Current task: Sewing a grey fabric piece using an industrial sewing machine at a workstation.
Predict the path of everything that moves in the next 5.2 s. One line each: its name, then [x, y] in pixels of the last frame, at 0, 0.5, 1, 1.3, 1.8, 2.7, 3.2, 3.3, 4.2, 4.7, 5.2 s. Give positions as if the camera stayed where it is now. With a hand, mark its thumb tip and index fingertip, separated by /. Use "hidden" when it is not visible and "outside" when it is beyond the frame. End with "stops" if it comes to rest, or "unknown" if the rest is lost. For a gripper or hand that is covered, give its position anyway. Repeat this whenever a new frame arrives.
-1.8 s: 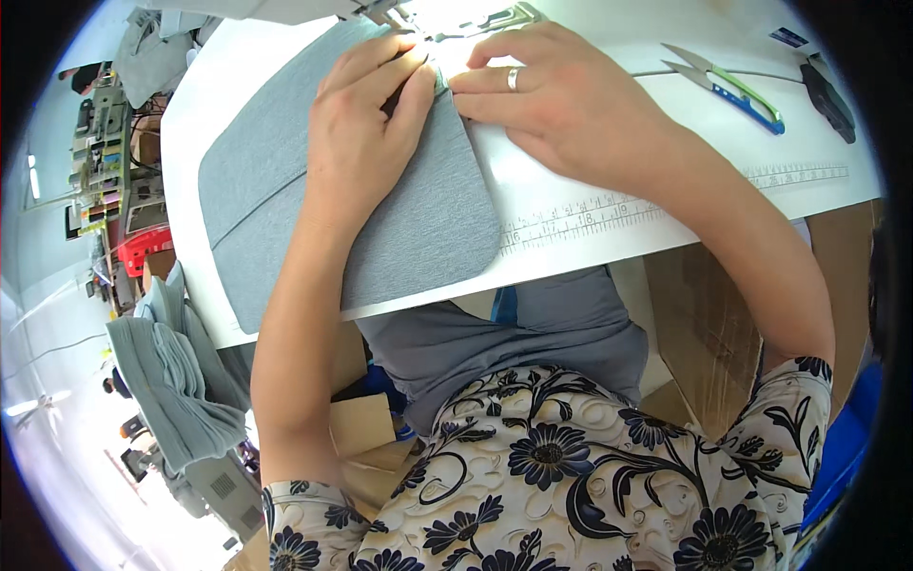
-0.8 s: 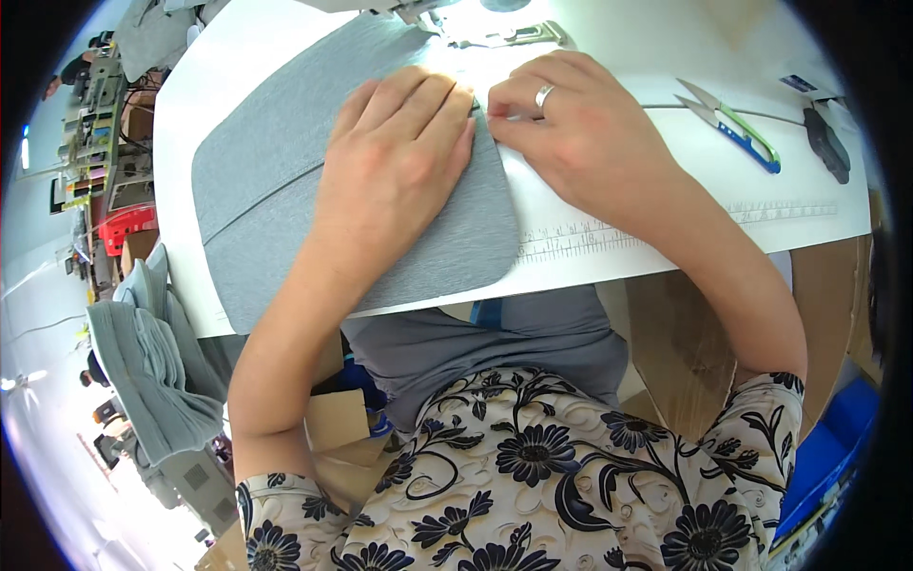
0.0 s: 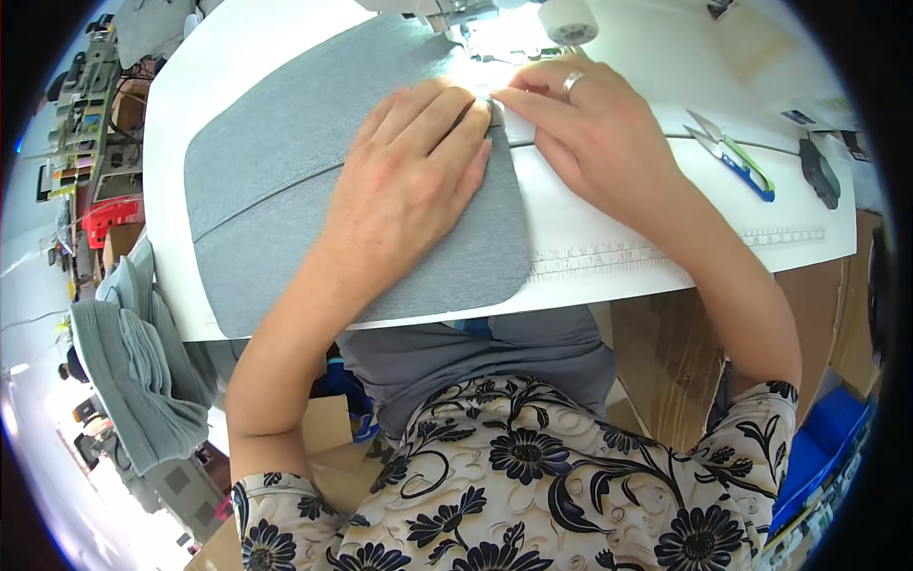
grey fabric panel with seam: [349, 178] [354, 171] [347, 161] [343, 156] [340, 151] [335, 150] [325, 163] [337, 152] [351, 148] stops
left hand: [477, 149]/[483, 116] [478, 146]/[486, 110] [477, 123]/[477, 100] [476, 114]/[473, 94] [476, 106]/[471, 87] [468, 105]/[461, 75] [451, 207]/[453, 156] [404, 176]/[412, 134] [460, 202]/[491, 173] [476, 218]/[490, 200] [479, 242]/[492, 212]
right hand: [539, 123]/[520, 112] [530, 118]/[521, 114] [524, 108]/[515, 97] [522, 104]/[513, 94] [521, 106]/[508, 87] [513, 108]/[503, 95] [548, 163]/[533, 148] [550, 198]/[532, 181] [547, 220]/[527, 195] [547, 225]/[526, 204] [547, 214]/[515, 184]

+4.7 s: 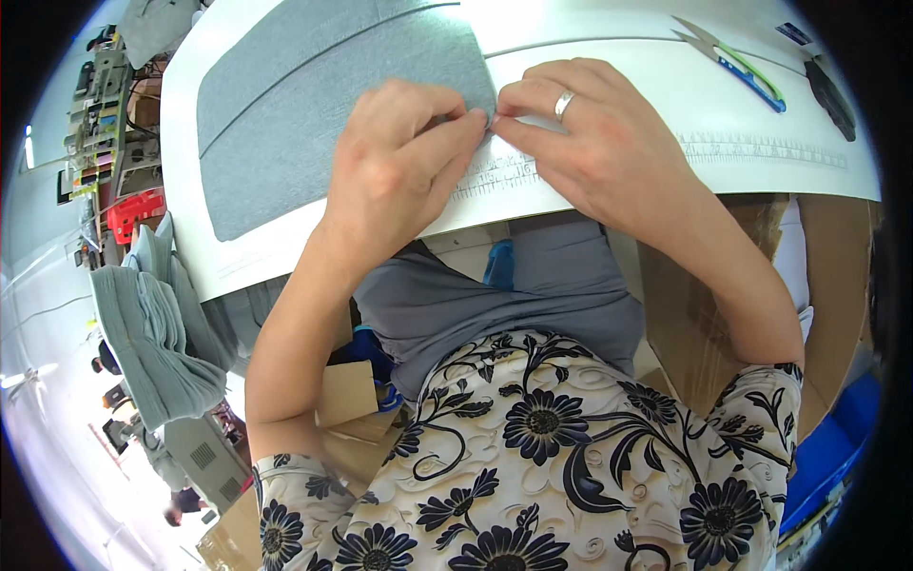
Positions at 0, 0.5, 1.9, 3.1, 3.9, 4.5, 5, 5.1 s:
grey fabric panel with seam: [335, 100] [334, 96] [305, 65] [294, 81] [285, 74] [277, 121] [310, 155] [321, 148]
left hand: [466, 146]/[476, 125] [468, 166]/[478, 135] [438, 70]/[442, 32] [420, 80]/[451, 53] [426, 51]/[437, 25] [420, 20]/[420, 10] [424, 10]/outside [434, 20]/[429, 1]
right hand: [540, 148]/[514, 126] [538, 138]/[499, 107] [521, 65]/[477, 45] [509, 68]/[473, 49] [480, 37]/[451, 17] outside [500, 17]/[474, 7] [504, 20]/[478, 8]

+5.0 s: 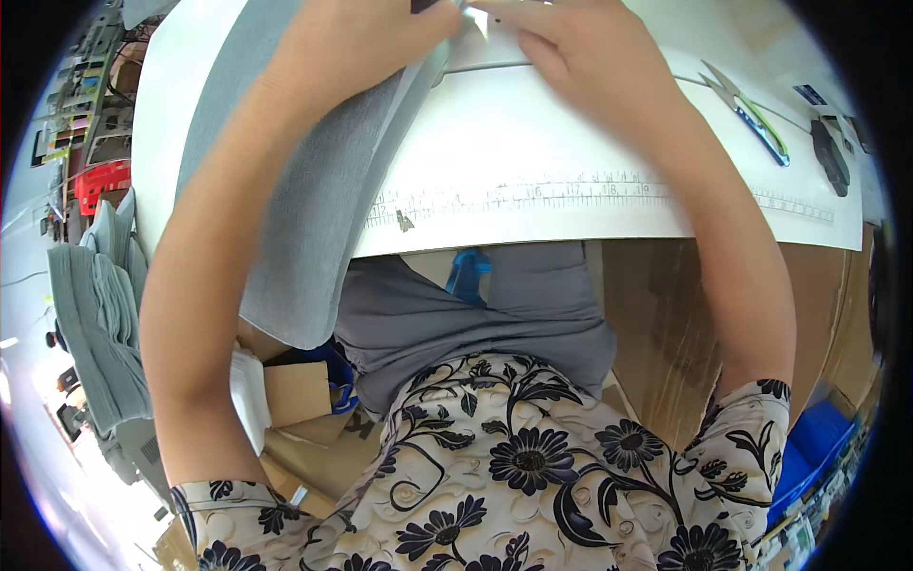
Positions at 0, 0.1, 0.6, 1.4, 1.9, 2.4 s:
grey fabric panel with seam: [292, 143] [305, 136] [328, 158] [381, 188] [348, 153] [352, 140]
left hand: [450, 4]/outside [456, 16]/outside [498, 35]/[483, 19] [474, 99]/[489, 44] [437, 274]/[469, 280] [436, 258]/[466, 292]
right hand: [530, 28]/[504, 11] [531, 32]/[506, 14] [525, 32]/[511, 18] [563, 182]/[548, 151] [493, 234]/[466, 228] [465, 250]/[451, 245]

